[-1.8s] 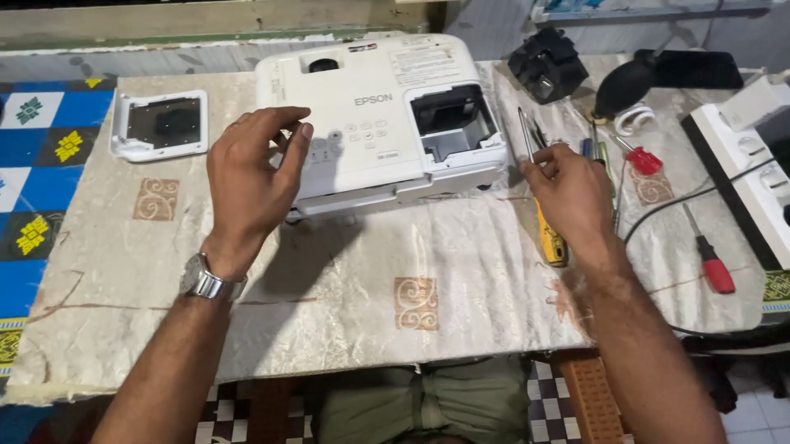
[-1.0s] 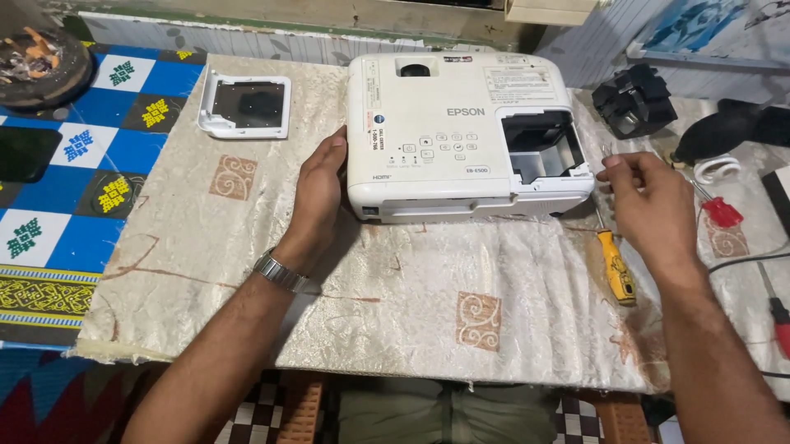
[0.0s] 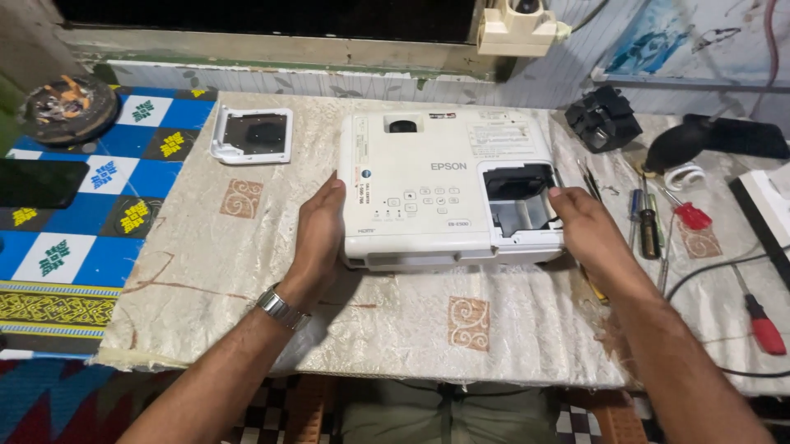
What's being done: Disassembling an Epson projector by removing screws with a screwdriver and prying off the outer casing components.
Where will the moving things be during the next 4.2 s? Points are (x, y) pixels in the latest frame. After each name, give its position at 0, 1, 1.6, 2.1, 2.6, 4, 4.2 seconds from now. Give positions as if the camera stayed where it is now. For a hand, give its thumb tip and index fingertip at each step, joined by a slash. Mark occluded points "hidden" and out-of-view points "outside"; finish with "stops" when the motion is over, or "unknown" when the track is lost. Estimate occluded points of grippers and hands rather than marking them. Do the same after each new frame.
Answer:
left hand: (346, 178)/(349, 166) (350, 119)/(331, 131) (348, 136)/(338, 146) (326, 147)/(330, 157) (337, 159)/(336, 158) (354, 148)/(344, 168) (355, 150)/(340, 165)
right hand: (552, 193)/(548, 199) (544, 164)/(548, 169) (543, 166)/(548, 171) (541, 166)/(546, 173) (541, 166)/(542, 176) (551, 170)/(543, 187) (548, 172)/(542, 181)

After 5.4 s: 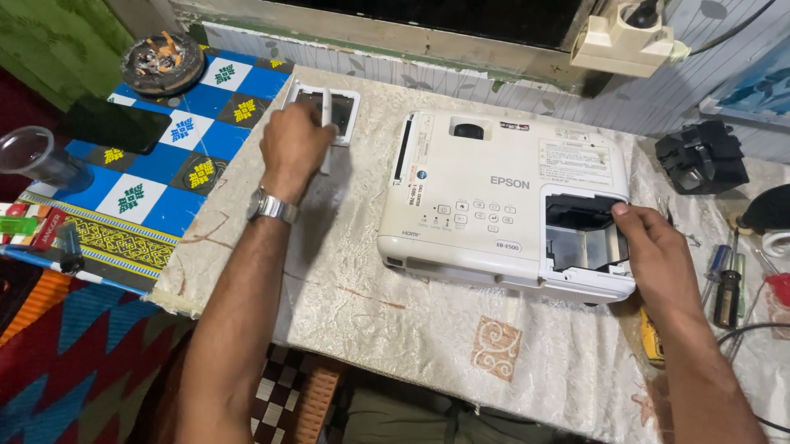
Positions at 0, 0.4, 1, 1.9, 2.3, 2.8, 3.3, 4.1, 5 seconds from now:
white Epson projector: (506, 203) (509, 205) (508, 202) (510, 232) (513, 242) stops
yellow-handled screwdriver: (649, 335) (649, 335) (649, 335) (649, 335) (649, 335) (657, 322) (692, 316) (623, 139) (460, 46)
left hand: (331, 132)/(327, 130) (316, 96)/(318, 90) (368, 96)/(364, 105) (419, 132)/(438, 134) (419, 135)/(436, 134) (403, 125)/(429, 137) (416, 134)/(434, 133) (403, 127)/(422, 123) (410, 138)/(427, 125)
right hand: (621, 206)/(614, 213) (624, 205)/(614, 213) (621, 208)/(620, 218) (683, 193)/(631, 240) (671, 207)/(635, 244) (644, 282)/(658, 290) (676, 274)/(672, 286) (631, 187)/(635, 131) (445, 19)/outside

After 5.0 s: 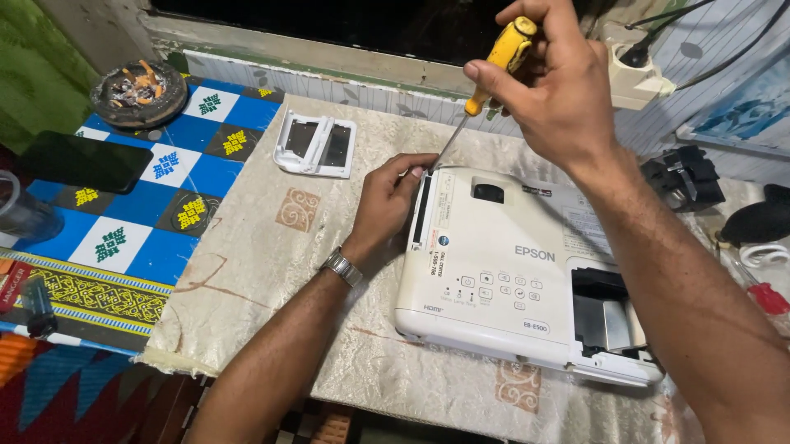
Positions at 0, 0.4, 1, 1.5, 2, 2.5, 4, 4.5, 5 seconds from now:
yellow-handled screwdriver: (484, 89) (462, 83) (463, 87) (460, 88) (468, 92) (449, 95) (465, 75) (487, 66) (485, 139)
left hand: (420, 172)/(436, 158) (431, 165)/(437, 157) (433, 162)/(438, 159) (435, 163)/(436, 164) (437, 164)/(435, 165) (439, 155)/(445, 149) (434, 154)/(438, 145) (434, 166)/(435, 153) (424, 173)/(425, 163)
right hand: (467, 63)/(505, 24) (453, 72)/(459, 0) (434, 73)/(473, 37) (440, 59)/(454, 46) (475, 66)/(457, 76) (419, 90)/(434, 64) (448, 123)/(445, 78) (467, 81)/(474, 46) (465, 145)/(541, 45)

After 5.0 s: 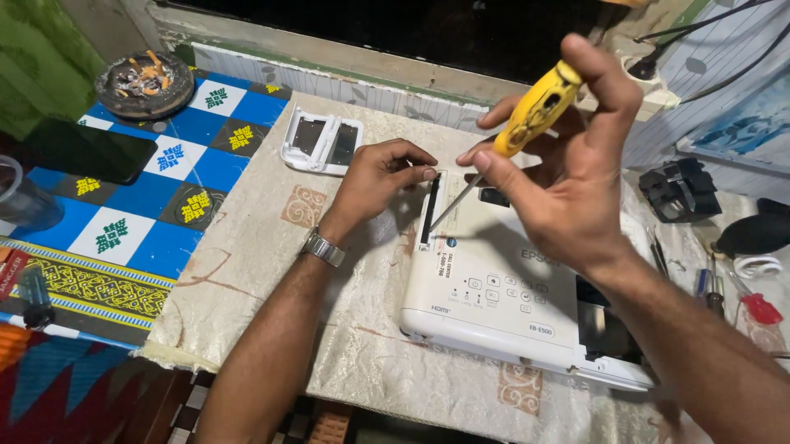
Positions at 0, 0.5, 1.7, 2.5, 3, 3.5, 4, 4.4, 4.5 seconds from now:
yellow-handled screwdriver: (512, 141) (483, 180) (489, 177) outside outside outside (523, 176) (483, 180) (478, 182)
left hand: (433, 175)/(435, 164) (441, 180)/(443, 174) (438, 149)/(439, 141) (682, 264)/(693, 249) (657, 261)/(666, 263) (614, 191)/(615, 190) (458, 226)/(469, 214) (440, 239)/(449, 227) (439, 238)/(448, 227)
right hand: (483, 147)/(570, 51) (455, 198)/(514, 123) (480, 178)/(504, 87) outside unknown

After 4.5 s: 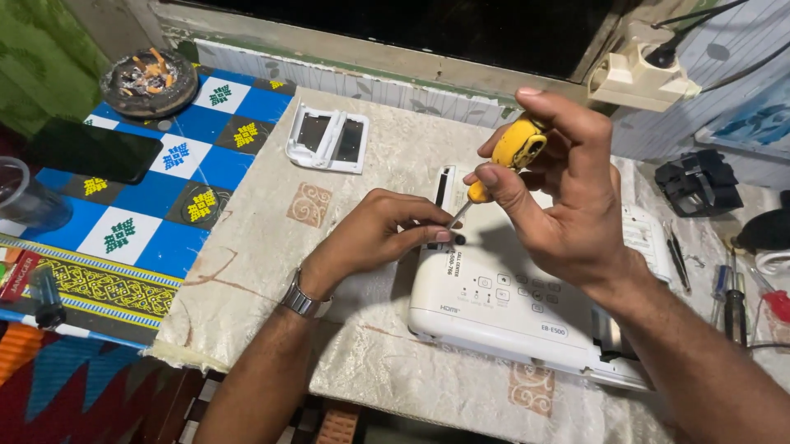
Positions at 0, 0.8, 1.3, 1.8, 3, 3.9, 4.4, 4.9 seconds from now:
yellow-handled screwdriver: (488, 180) (468, 178) (470, 164) (464, 172) (459, 181) (543, 125) outside outside
small casing screw: hidden (432, 247) hidden hidden hidden (438, 219) hidden hidden
left hand: (446, 237)/(456, 225) (443, 242)/(448, 234) (449, 230)/(464, 220) (461, 229)/(429, 221) (456, 241)/(430, 226) (450, 234)/(465, 215) (481, 218)/(481, 209) (710, 240)/(720, 248)
right hand: (487, 170)/(529, 102) (442, 197)/(456, 130) (448, 184)/(422, 150) (429, 163)/(444, 122) (442, 222)/(445, 198) (509, 170)/(506, 112) (787, 197)/outside outside

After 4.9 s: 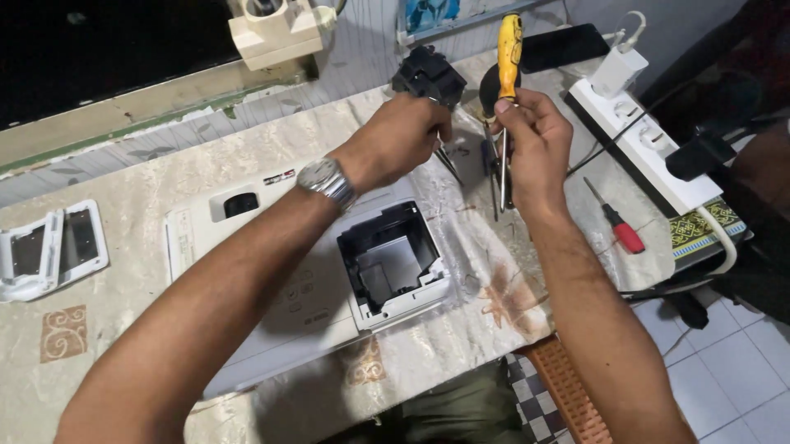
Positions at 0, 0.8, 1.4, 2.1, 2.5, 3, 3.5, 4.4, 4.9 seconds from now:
white Epson projector: (306, 274) (306, 274) (306, 274) (304, 255) (301, 257) (280, 260) (255, 245) (288, 268) (278, 257)
yellow-handled screwdriver: (507, 99) (467, 133) (429, 168) (392, 150) stops
left hand: (435, 140)/(447, 141) (397, 118)/(390, 118) (139, 225)/(140, 205) (113, 240)/(158, 218) (129, 229)/(153, 209) (106, 247)/(130, 227) (99, 306)/outside (185, 422)/(61, 313) outside/(67, 208)
right hand: (502, 100)/(504, 95) (460, 139)/(469, 134) (432, 186)/(441, 172) (418, 168)/(405, 154) (396, 186)/(397, 160) (371, 198)/(369, 130) (501, 193)/(425, 114) (444, 165)/(405, 158) (426, 179)/(417, 180)

